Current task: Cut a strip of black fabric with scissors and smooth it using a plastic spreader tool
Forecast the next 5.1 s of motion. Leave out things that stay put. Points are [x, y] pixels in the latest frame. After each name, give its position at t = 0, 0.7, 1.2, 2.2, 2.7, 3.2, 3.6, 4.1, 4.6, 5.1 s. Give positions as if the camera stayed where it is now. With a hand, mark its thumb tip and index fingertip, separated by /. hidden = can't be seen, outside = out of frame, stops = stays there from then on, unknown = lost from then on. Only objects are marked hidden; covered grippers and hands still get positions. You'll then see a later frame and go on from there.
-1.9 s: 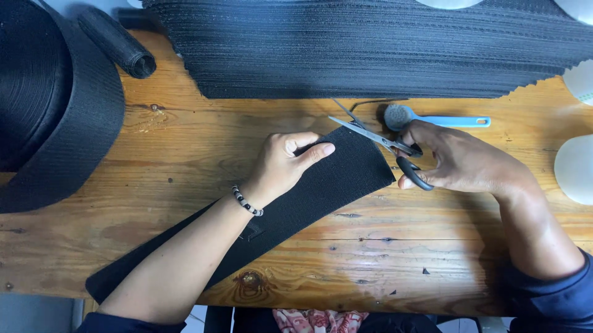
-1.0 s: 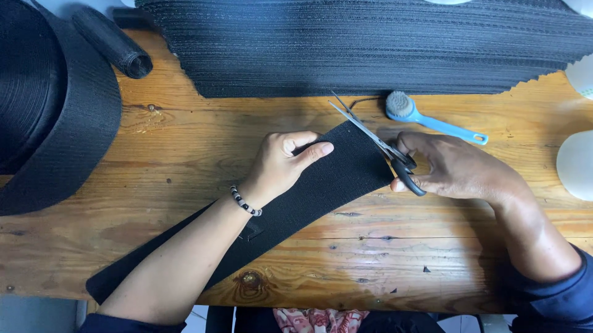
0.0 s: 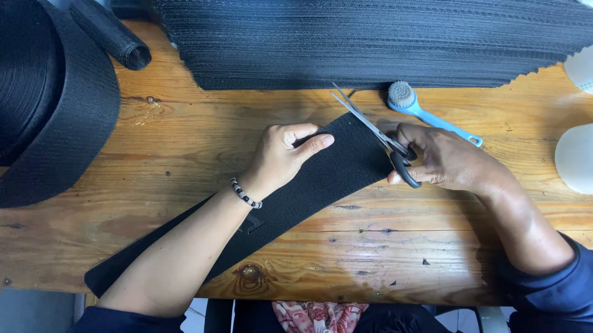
black-handled scissors: [383, 138] [384, 137] [384, 134] [384, 131] [386, 131] [387, 129] [387, 127] [389, 127] [402, 118] [409, 116]
left hand: [331, 137]/[304, 154] [330, 137]/[302, 154] [330, 138]/[306, 155] [330, 139]/[306, 156] [331, 141]/[308, 157] [332, 141]/[306, 156] [332, 141]/[308, 155] [332, 141]/[318, 153] stops
right hand: [390, 182]/[404, 160] [391, 181]/[405, 160] [394, 179]/[407, 157] [398, 176]/[414, 153] [404, 176]/[417, 150] [406, 174]/[422, 148] [407, 172]/[422, 149] [414, 173]/[426, 149] [420, 164]/[431, 144] [433, 154]/[433, 136]

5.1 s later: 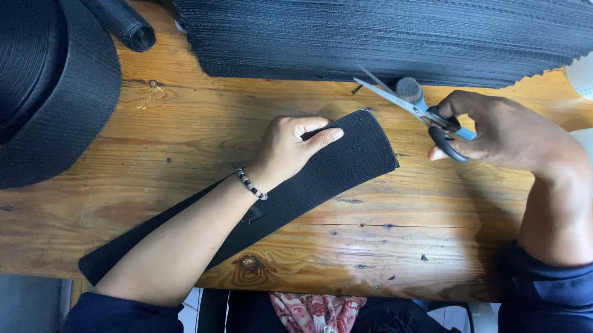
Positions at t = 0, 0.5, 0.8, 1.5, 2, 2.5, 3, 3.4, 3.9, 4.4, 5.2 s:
black-handled scissors: [416, 111] [395, 123] [398, 122] [393, 123] [394, 124] [394, 123] [393, 121] [394, 121] [395, 119] [396, 120] [402, 116]
right hand: [438, 150]/[439, 132] [420, 167]/[423, 138] [422, 167]/[422, 138] [414, 167]/[423, 142] [414, 170]/[426, 147] [418, 166]/[426, 147] [415, 165]/[428, 138] [424, 158]/[433, 136] [419, 160]/[431, 132] [423, 160]/[441, 133] [428, 161]/[438, 133]

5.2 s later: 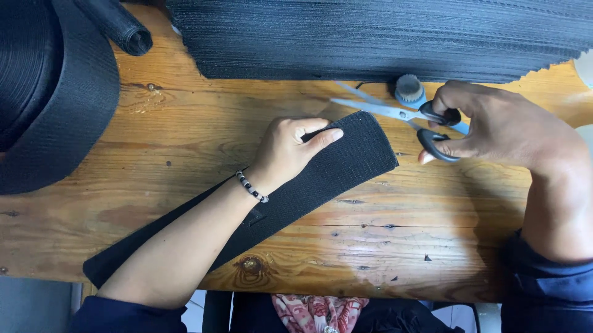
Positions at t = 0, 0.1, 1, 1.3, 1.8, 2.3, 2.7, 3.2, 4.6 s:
black-handled scissors: [403, 115] [399, 117] [400, 119] [397, 118] [422, 125] [421, 127] [429, 118] [426, 120] [418, 128]
blue plastic brush: [428, 108] [428, 108] [428, 108] [428, 108] [428, 108] [436, 112] [442, 109] stops
left hand: [340, 133]/[332, 140] [339, 134]/[334, 138] [339, 134]/[329, 144] [340, 133]/[331, 143] [337, 128]/[302, 141] [338, 127]/[303, 142] [338, 128]/[302, 142] [338, 128]/[303, 142] [332, 118]/[315, 143]
right hand: [431, 161]/[440, 132] [426, 163]/[438, 133] [424, 165]/[437, 141] [421, 161]/[433, 146] [437, 161]/[439, 156] [432, 164]/[452, 148] [427, 153]/[437, 148] [424, 151]/[423, 153] [407, 161]/[415, 158]

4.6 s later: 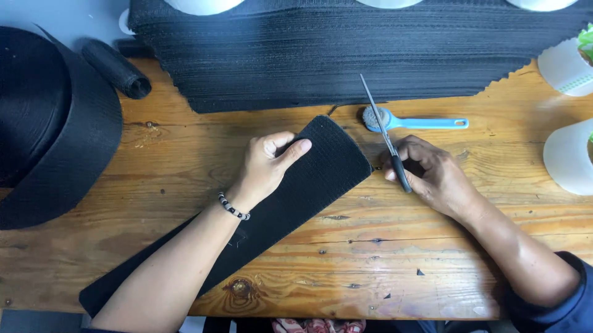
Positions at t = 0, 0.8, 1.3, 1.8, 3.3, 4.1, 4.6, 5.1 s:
black-handled scissors: [388, 142] [396, 159] [385, 152] [382, 159] [361, 160] [361, 162] [360, 161] [354, 160]
black fabric strip: [249, 225] [251, 223] [247, 229] [241, 226] [231, 218] stops
left hand: [306, 138]/[293, 163] [304, 138]/[294, 160] [306, 141]/[289, 164] [295, 131]/[282, 154] [273, 119]/[279, 130] stops
right hand: [382, 173]/[391, 170] [378, 192]/[384, 188] [358, 183]/[373, 173] [368, 187]/[376, 181] [348, 196]/[370, 184] [349, 196]/[365, 187] [349, 195]/[363, 187] [343, 193]/[354, 192]

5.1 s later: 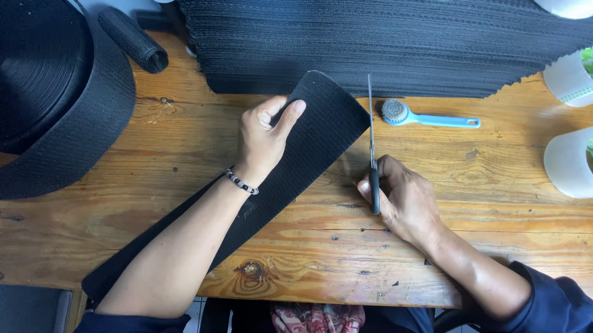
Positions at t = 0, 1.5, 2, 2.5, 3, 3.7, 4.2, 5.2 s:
black-handled scissors: [372, 151] [374, 156] [387, 153] [375, 161] stops
left hand: [301, 103]/[300, 115] [302, 105]/[303, 118] [302, 105]/[300, 119] [302, 104]/[295, 127] [303, 104]/[297, 126] [300, 103]/[302, 119] [301, 105]/[298, 123] [301, 104]/[301, 118]
right hand: [360, 182]/[369, 182] [362, 189]/[374, 188] [375, 186]/[381, 189] [363, 194]/[373, 191] [365, 190]/[376, 189] stops

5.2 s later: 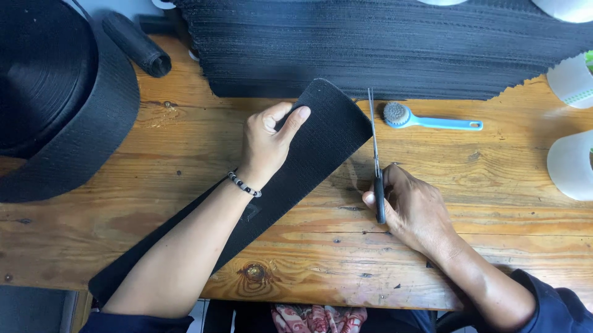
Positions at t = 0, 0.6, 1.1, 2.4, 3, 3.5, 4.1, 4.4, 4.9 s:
black-handled scissors: [376, 161] [377, 159] [377, 160] [379, 159] [381, 160] [382, 158] [405, 144] [406, 145] [388, 165]
left hand: [303, 107]/[304, 120] [304, 108]/[306, 122] [303, 108]/[302, 123] [307, 108]/[294, 134] [308, 107]/[289, 137] [308, 108]/[288, 136] [307, 111]/[279, 133] stops
right hand: [368, 192]/[380, 190] [366, 192]/[384, 192] [366, 196]/[384, 193] [369, 193]/[387, 192] [368, 194]/[389, 192] [372, 192]/[390, 194] [397, 183]/[405, 178] [398, 184]/[415, 176] [384, 206]/[406, 189]

